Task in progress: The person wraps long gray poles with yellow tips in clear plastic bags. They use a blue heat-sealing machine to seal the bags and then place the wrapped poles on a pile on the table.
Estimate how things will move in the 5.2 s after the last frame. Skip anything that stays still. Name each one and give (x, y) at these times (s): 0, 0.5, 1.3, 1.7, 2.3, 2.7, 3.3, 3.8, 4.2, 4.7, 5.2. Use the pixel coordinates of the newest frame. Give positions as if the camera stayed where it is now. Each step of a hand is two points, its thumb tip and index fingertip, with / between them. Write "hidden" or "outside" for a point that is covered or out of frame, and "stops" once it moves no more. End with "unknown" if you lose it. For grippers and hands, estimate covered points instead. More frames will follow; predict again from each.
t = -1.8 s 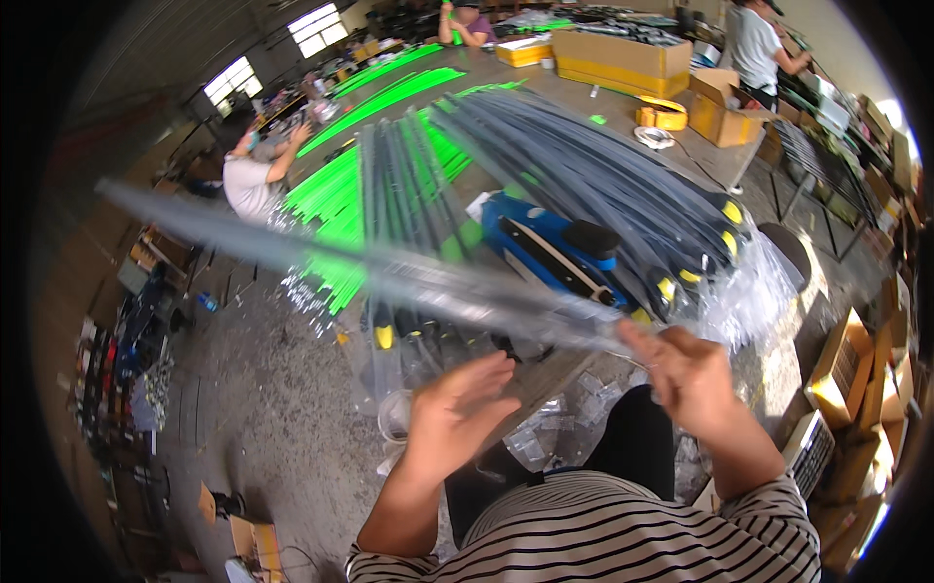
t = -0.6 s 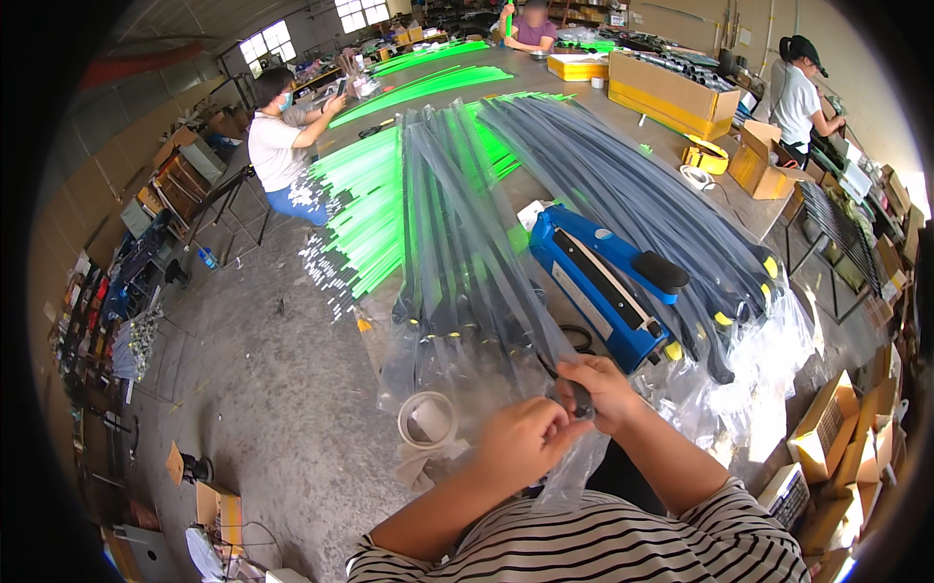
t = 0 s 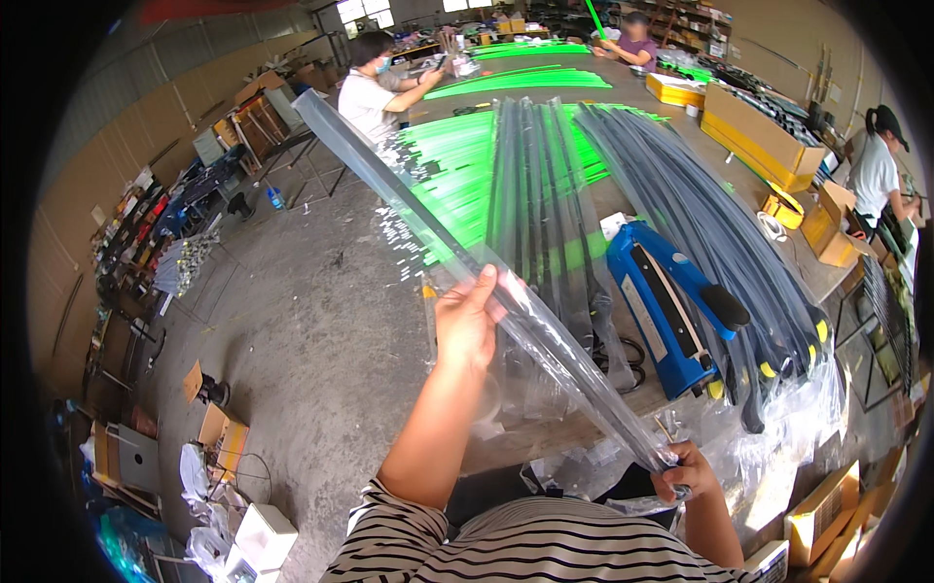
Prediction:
gray pole in clear plastic bag: (482, 280) (498, 301) (505, 307) (523, 347) (475, 357) (544, 362) (539, 370) (536, 363) (542, 348) (536, 349) (534, 347)
left hand: (490, 270)/(500, 273) (550, 343)/(556, 334) (444, 281)/(474, 281) (497, 327)/(499, 317) (383, 315)/(389, 309) (372, 313)/(380, 308) (362, 318)/(370, 314) (367, 324)/(375, 321) (402, 340)/(408, 338) (414, 350)/(419, 348) (432, 350)/(434, 355)
right hand: (668, 480)/(650, 467) (678, 452)/(671, 471) (674, 452)/(651, 452) (683, 421)/(653, 444) (714, 484)/(767, 391) (723, 424)/(750, 412) (754, 395)/(744, 391) (747, 362)/(735, 363) (742, 320)/(731, 322) (736, 300)/(724, 304) (727, 284)/(720, 289)

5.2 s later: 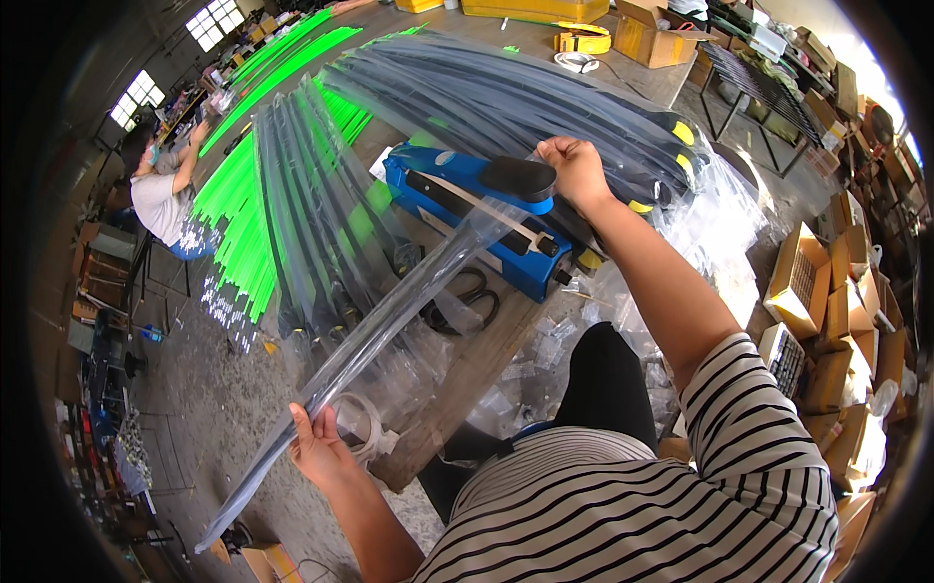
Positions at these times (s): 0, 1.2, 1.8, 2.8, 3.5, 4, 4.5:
gray pole in clear plastic bag: (365, 345) (365, 349) (368, 350) (371, 347) (342, 376) (355, 403) (296, 485)
left hand: (292, 408)/(300, 408) (301, 414)/(308, 414) (305, 419)/(313, 416) (304, 420)/(310, 419) (258, 476)/(259, 466) (258, 488)/(255, 473) (290, 471)/(280, 462)
right hand: (541, 146)/(537, 155) (583, 200)/(557, 183) (584, 222)/(565, 214) (582, 235)/(562, 227) (558, 293)/(552, 271) (514, 312)/(506, 298) (507, 445)/(454, 426)

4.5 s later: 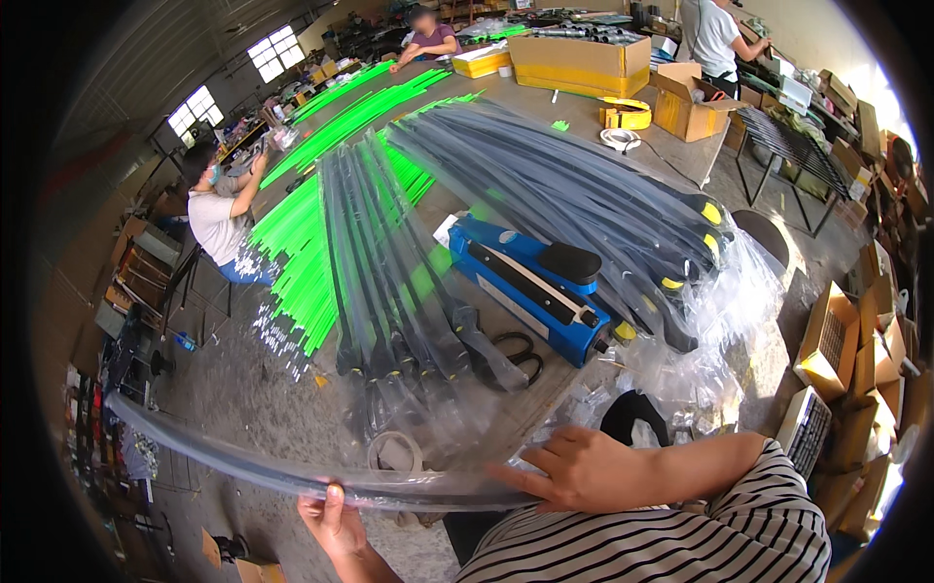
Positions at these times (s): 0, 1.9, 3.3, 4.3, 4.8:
gray pole in clear plastic bag: (358, 491) (618, 168) stops
gray pole in clear plastic bag: hidden (433, 255) (356, 385) (401, 422) (393, 426)
left hand: (332, 489)/(322, 480) (452, 474)/(452, 465) (391, 396)/(397, 387) (278, 448)/(285, 435) (278, 451)/(282, 438)
right hand: (539, 486)/(497, 463) (472, 313)/(478, 311) (583, 468)/(583, 459) (605, 355)/(600, 357) (629, 335)/(615, 351)

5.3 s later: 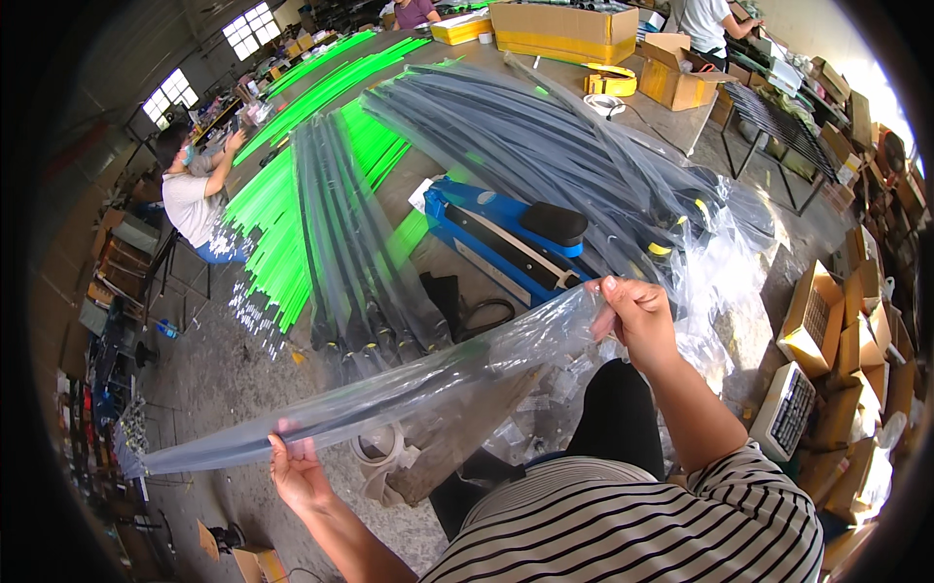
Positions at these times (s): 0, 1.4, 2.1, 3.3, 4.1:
gray pole in clear plastic bag: (372, 404) (387, 365) (394, 362) (398, 362) (403, 366)
left hand: (268, 439)/(273, 427) (331, 410)/(336, 405) (334, 414)/(341, 411) stops
right hand: (608, 280)/(587, 294) (556, 187)/(553, 204) (577, 190)/(584, 176) (572, 256)/(562, 245) (577, 232)/(554, 211)

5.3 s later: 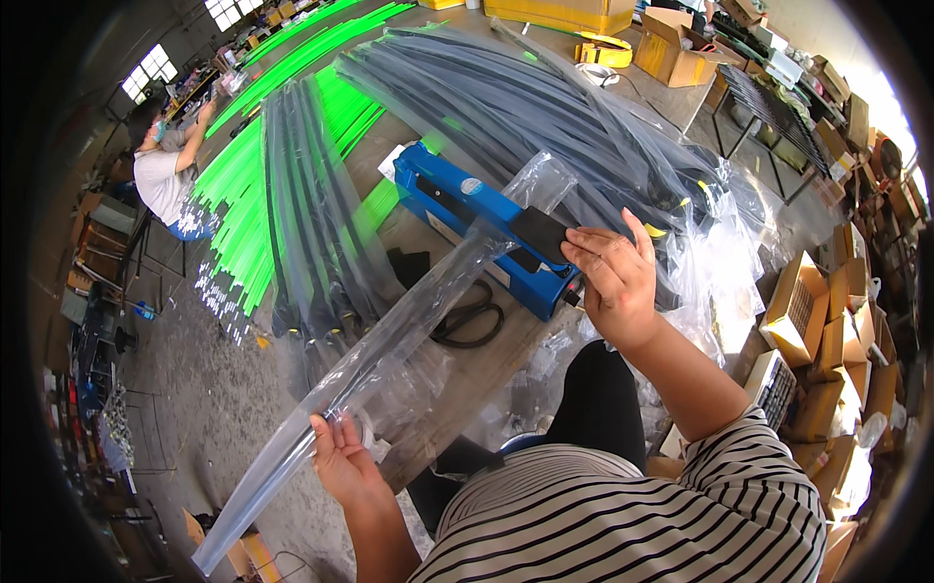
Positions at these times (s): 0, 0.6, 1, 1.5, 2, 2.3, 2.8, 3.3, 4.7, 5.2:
gray pole in clear plastic bag: (379, 353) (379, 355) (371, 347) (319, 454) (525, 44) (582, 95) (556, 113) stops
gray pole in clear plastic bag: hidden hidden hidden hidden hidden hidden (344, 232) (380, 210) (258, 361) (268, 378)
left hand: (311, 421)/(316, 413) (309, 420)/(316, 411) (304, 416)/(313, 410) (249, 488)/(246, 474) (371, 414)/(353, 393) (417, 374)/(394, 365) (440, 359)/(420, 370) (489, 395)/(472, 393) (338, 379)/(342, 372) (290, 381)/(293, 382)
right hand: (593, 260)/(574, 251) (591, 261)/(574, 254) (611, 267)/(590, 241) (497, 429)/(432, 410) (664, 197)/(652, 135) (626, 167)/(623, 120) (413, 305)/(428, 267) (475, 336)/(485, 332) (549, 428)/(527, 411) (522, 429)/(510, 400)

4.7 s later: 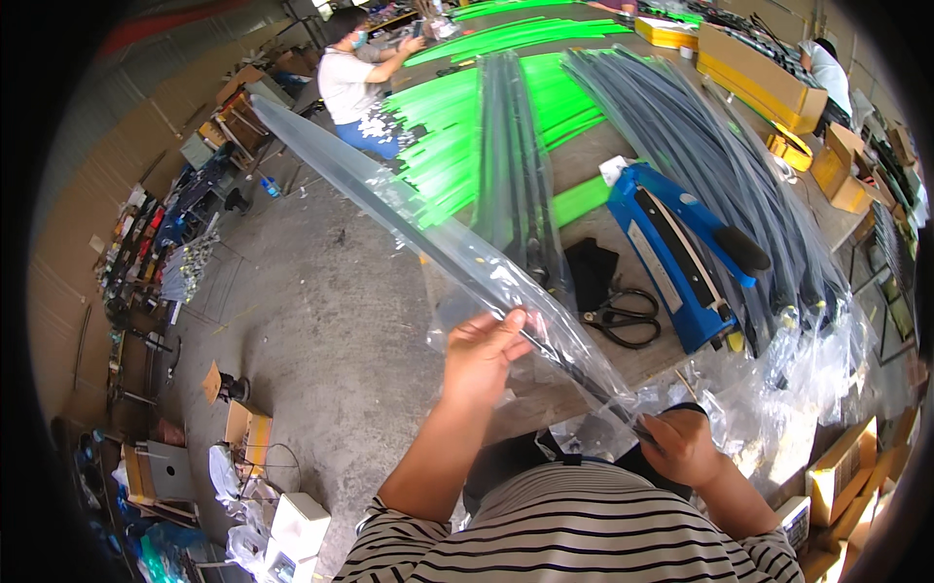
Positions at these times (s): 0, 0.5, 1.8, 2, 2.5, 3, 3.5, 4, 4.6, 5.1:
gray pole in clear plastic bag: (445, 264) (452, 282) (499, 330) (506, 332) (501, 328) (504, 334) (503, 316) (513, 337) (522, 321) (543, 308)
left hand: (520, 314)/(524, 310) (466, 295)/(467, 299) (332, 313)/(343, 304) (327, 310)/(341, 301) (320, 317)/(333, 305) (322, 321)/(333, 307) (311, 327)/(321, 313) (333, 333)/(343, 321) (385, 333)/(393, 334) (431, 335)/(438, 335)
right hand: (651, 443)/(647, 417) (640, 429)/(648, 398) (730, 363)/(741, 346) (744, 355)/(742, 349) (724, 339)/(715, 356) (743, 344)/(737, 340) (741, 329)/(749, 293) (753, 323)/(745, 316) (737, 273)/(736, 277) (732, 228)/(730, 231)

